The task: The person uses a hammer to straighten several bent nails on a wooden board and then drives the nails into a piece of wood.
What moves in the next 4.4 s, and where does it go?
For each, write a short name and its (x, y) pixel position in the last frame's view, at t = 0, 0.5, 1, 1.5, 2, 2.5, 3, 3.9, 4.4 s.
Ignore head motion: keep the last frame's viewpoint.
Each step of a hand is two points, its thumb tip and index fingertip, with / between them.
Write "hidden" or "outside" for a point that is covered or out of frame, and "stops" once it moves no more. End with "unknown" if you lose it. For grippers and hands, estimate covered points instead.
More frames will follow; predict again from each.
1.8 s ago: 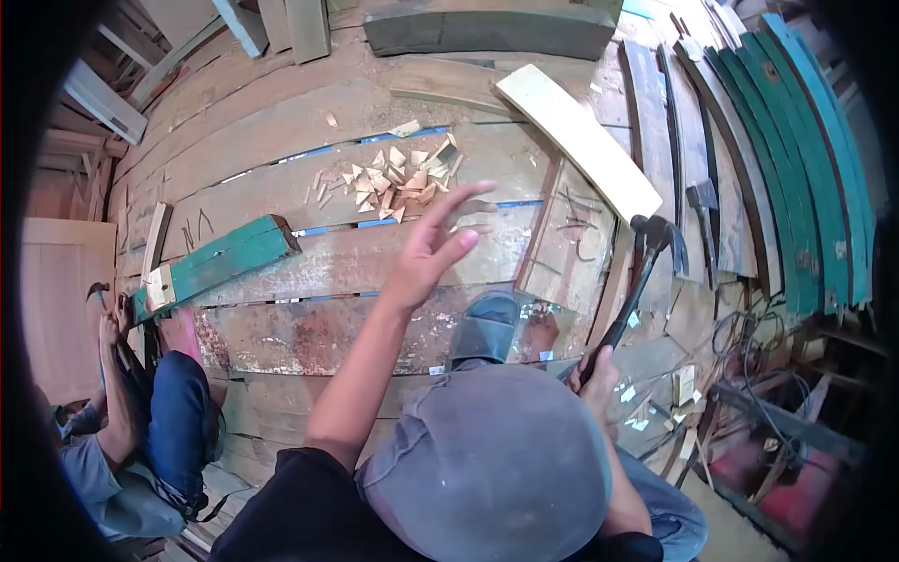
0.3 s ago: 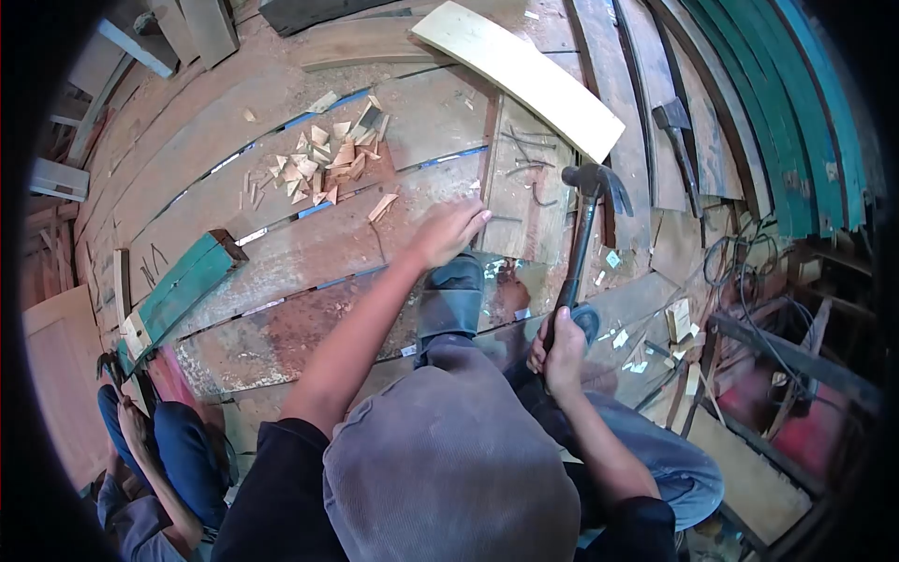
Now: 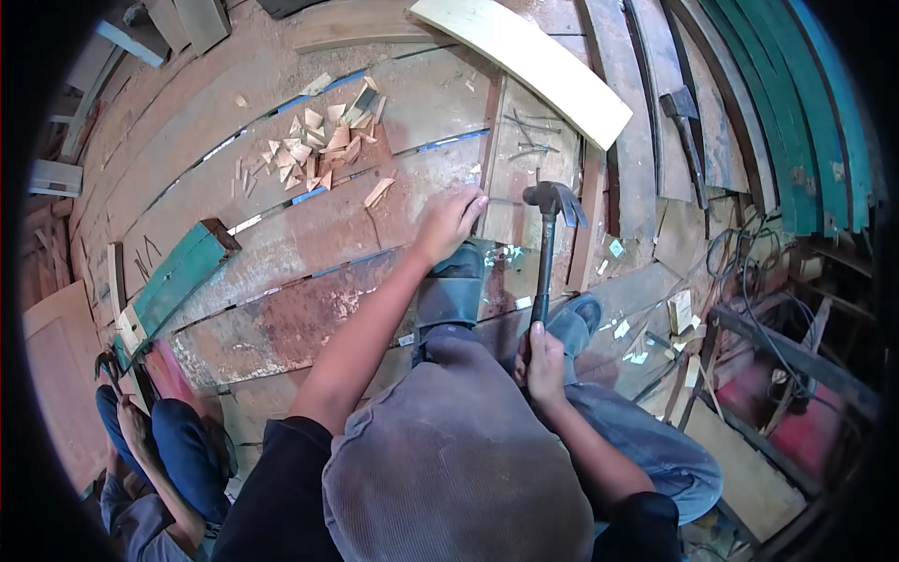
claw hammer with black handle: (545, 261) (545, 256) (533, 247) (522, 249) (535, 246) (561, 242) (559, 248) (541, 255) (691, 223)
long steel nail: (504, 202) (504, 189) (499, 186) (500, 185) (500, 185) (510, 187) stops
left hand: (484, 203)/(477, 202) (487, 184)/(476, 207) (486, 173)/(479, 204) (486, 175)/(474, 205) (483, 170)/(471, 203) (491, 175)/(481, 198) stops
right hand: (537, 323)/(525, 353) (536, 321)/(523, 351) (527, 307)/(518, 339) (528, 307)/(524, 337) (535, 308)/(525, 339) (550, 301)/(535, 334) (541, 312)/(529, 341) (539, 310)/(532, 342) (691, 269)/(669, 312)

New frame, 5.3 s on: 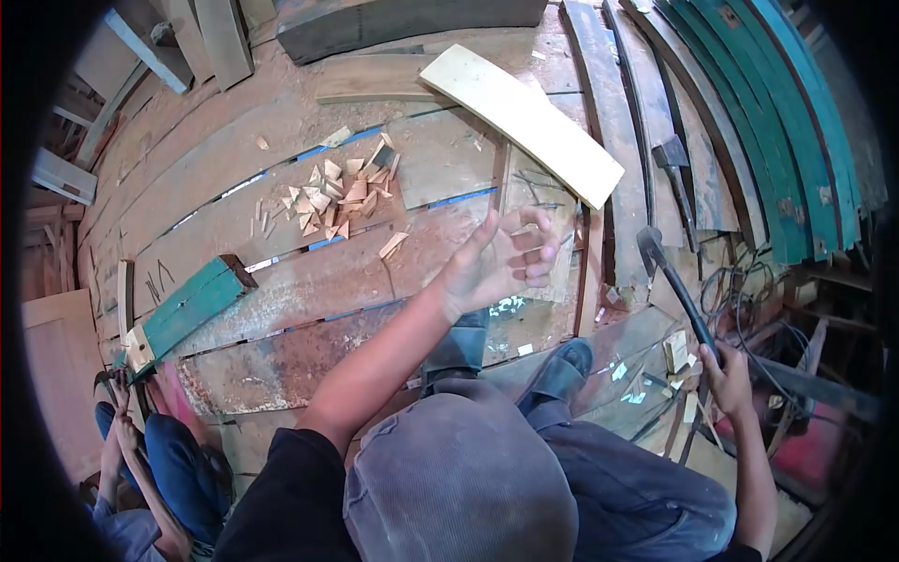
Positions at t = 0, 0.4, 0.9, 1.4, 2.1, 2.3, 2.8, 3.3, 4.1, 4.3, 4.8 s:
claw hammer with black handle: (683, 296) (663, 310) (607, 325) (619, 322) (614, 327) (616, 326) (613, 329) (596, 324) (568, 318) (587, 318) (573, 315)
long steel nail: (516, 245) (517, 245) (517, 245) (523, 246) (540, 253) (540, 253) (539, 253) (540, 254) (529, 254) stops
left hand: (487, 203)/(541, 228) (456, 206)/(468, 185) (462, 227)/(464, 225) (505, 249)/(503, 240) (519, 258)/(528, 241) (516, 251)/(523, 233) (516, 256)/(523, 241) (507, 268)/(523, 256) (501, 274)/(520, 258) stops
right hand: (701, 346)/(710, 362) (681, 351)/(691, 363) (608, 368)/(600, 388) (614, 365)/(596, 384) (609, 366)/(594, 386) (611, 365)/(594, 385) (608, 368)/(592, 388) (582, 376)/(582, 379) (571, 369)/(576, 365) (578, 373)/(584, 365) (569, 364)/(574, 358)

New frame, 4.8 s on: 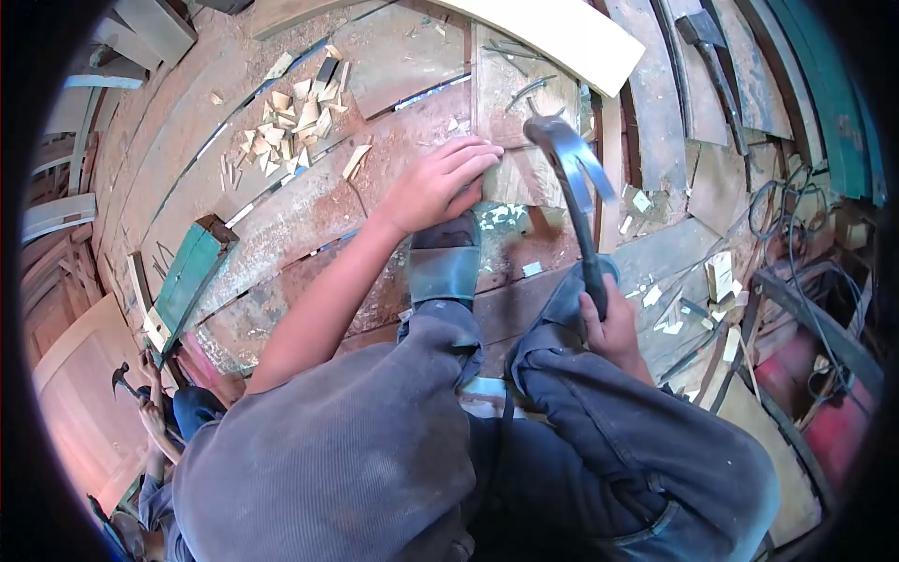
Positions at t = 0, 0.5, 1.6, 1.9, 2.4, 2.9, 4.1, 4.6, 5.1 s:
claw hammer with black handle: (583, 228) (571, 221) (588, 253) (613, 275) (618, 276) (626, 276) (637, 268) (631, 266) (622, 244)
long steel nail: (520, 149) (515, 147) (528, 145) (529, 147) (529, 147) (529, 147) (530, 143) (530, 136) (530, 132)
pale wooden plank: (534, 21) (534, 21) (534, 21) (534, 21) (571, 26) (678, 48) (661, 60) stops
left hand: (475, 183)/(498, 158) (475, 187)/(498, 155) (474, 185)/(500, 151) (481, 88)/(520, 34) (448, 20)/outside outside (507, 147)/(498, 135) (503, 135)/(498, 124) (481, 170)/(500, 149)
right hand: (577, 296)/(586, 286) (576, 290)/(584, 284) (591, 311)/(602, 301) (618, 328)/(630, 316) (621, 325)/(631, 317) (620, 326)/(627, 317) (617, 327)/(613, 334) (615, 321)/(612, 323) (610, 312)/(609, 310)

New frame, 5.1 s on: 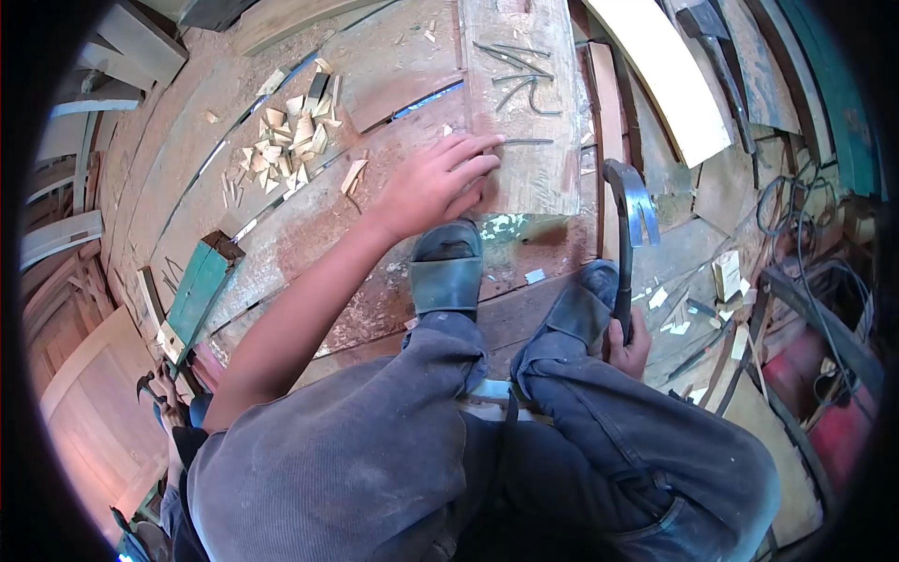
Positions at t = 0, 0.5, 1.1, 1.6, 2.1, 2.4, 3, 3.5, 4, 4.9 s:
claw hammer with black handle: (625, 250) (617, 221) (642, 222) (647, 225) (639, 229) (633, 235) (629, 236) (616, 233) (638, 230) (600, 245)
long steel nail: (525, 142) (524, 144) (538, 143) (552, 161) (526, 159) (531, 157) (536, 155) (537, 150) (537, 149) (528, 148)
left hand: (477, 185)/(494, 163) (473, 194)/(488, 172) (546, 154)/(556, 129) (556, 137)/(558, 127) (501, 160)/(491, 147) (498, 168)/(500, 147) (487, 194)/(506, 173) (490, 191)/(508, 164) (489, 192)/(505, 160) (492, 195)/(511, 154)
right hand: (613, 320)/(612, 317) (602, 301)/(602, 271) (625, 296)/(618, 271) (630, 297)/(621, 273) (625, 300)/(616, 277) (621, 303)/(612, 280) (610, 310)/(613, 282) (598, 313)/(608, 283) (605, 309)/(614, 277) (591, 322)/(606, 287)

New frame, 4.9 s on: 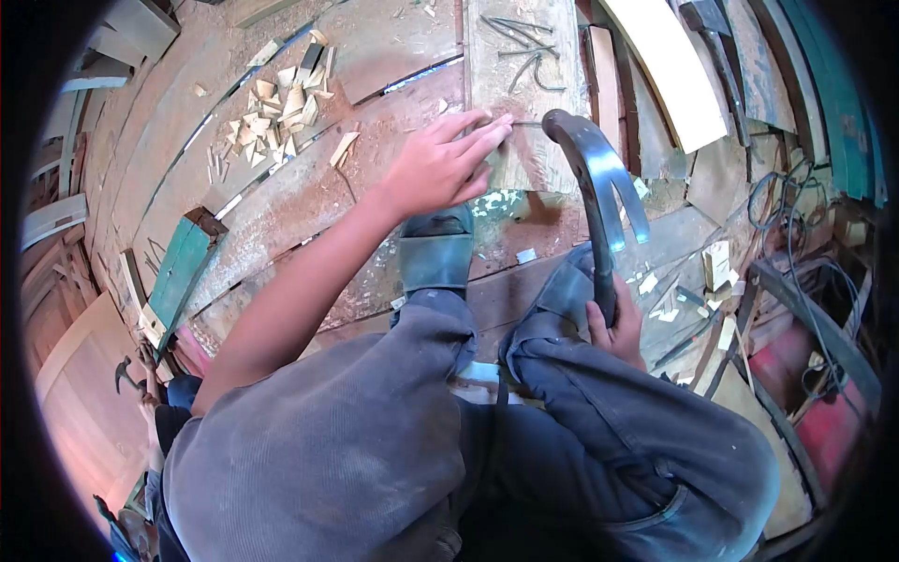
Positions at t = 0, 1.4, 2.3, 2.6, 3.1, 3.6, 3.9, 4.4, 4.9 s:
claw hammer with black handle: (596, 225) (576, 207) (613, 208) (616, 207) (599, 220) (622, 220) (622, 217) (618, 217) (645, 215)
long steel nail: (527, 124) (523, 124) (537, 134) (537, 132) (532, 132) (538, 135) (539, 137) (539, 133) (554, 128)
left hand: (488, 169)/(511, 128) (492, 171)/(514, 118) (486, 181)/(516, 136) (488, 178)/(516, 133) (488, 176)/(515, 130) (484, 179)/(516, 138) (483, 175)/(514, 134) (491, 160)/(525, 122) (551, 115)/(576, 133)
right hand: (585, 302)/(601, 267) (576, 279)/(588, 246) (597, 284)/(597, 258) (599, 288)/(599, 259) (591, 300)/(601, 268) (603, 298)/(607, 273) (602, 295)/(607, 269) (602, 293)/(606, 267) (620, 288)/(616, 266)

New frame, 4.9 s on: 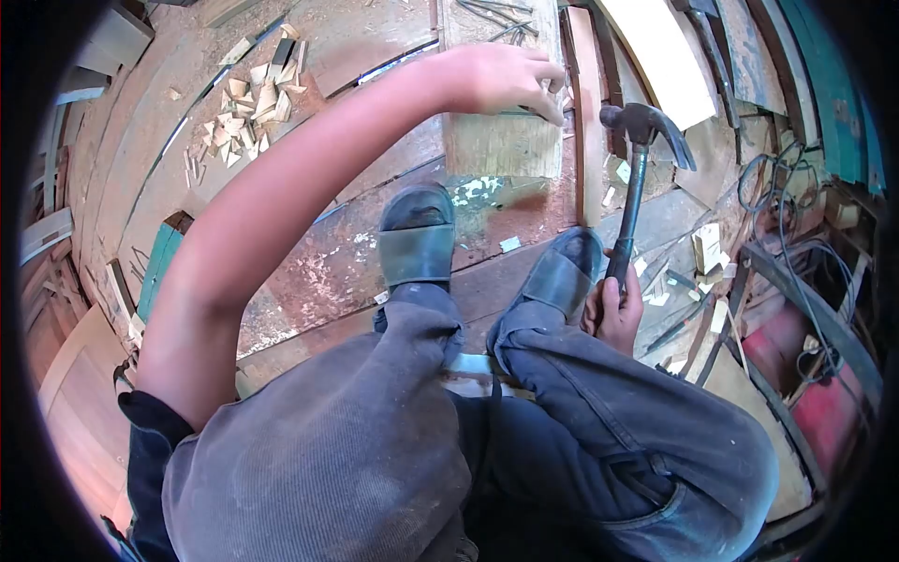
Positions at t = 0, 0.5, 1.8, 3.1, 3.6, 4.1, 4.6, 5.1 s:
claw hammer with black handle: (632, 200) (649, 199) (627, 197) (619, 197) (619, 195) (623, 203) (682, 217) (694, 248)
long steel nail: (534, 111) (522, 112) (502, 103) (506, 98) (511, 96) (517, 94) (680, 57) (656, 144)
left hand: (530, 98)/(557, 116) (477, 84)/(511, 76) (447, 127)/(474, 93) (454, 125)/(480, 87) (465, 116)/(481, 79) (482, 90)/(479, 71) (670, 53)/(665, 47) (637, 127)/(650, 121)
right hand: (608, 275)/(604, 252) (625, 269)/(616, 247) (607, 271)/(602, 249) (602, 272)/(596, 249) (603, 272)/(597, 249) (606, 275)/(602, 250) (655, 274)/(650, 250) (667, 292)/(659, 268)

